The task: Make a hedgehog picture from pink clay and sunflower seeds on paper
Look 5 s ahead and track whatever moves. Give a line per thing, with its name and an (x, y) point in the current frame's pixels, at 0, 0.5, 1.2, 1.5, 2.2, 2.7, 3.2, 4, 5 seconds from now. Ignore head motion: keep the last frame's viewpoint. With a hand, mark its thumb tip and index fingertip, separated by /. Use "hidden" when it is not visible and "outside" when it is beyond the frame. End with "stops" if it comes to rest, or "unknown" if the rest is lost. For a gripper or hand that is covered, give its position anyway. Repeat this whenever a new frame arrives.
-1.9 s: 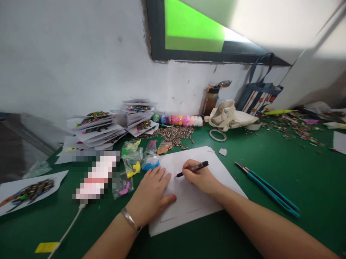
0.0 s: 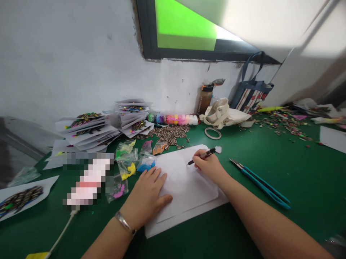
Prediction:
black pen: (201, 157) (207, 156) (188, 174) (189, 173) (198, 168) (206, 157) (207, 154) (188, 173) (187, 176)
right hand: (196, 159)/(195, 162) (202, 159)/(202, 162) (183, 177)/(180, 178) (183, 176)/(180, 179) (194, 175)/(192, 177) (202, 161)/(202, 164) (203, 158)/(204, 161) (181, 176)/(176, 175) (179, 178)/(174, 180)

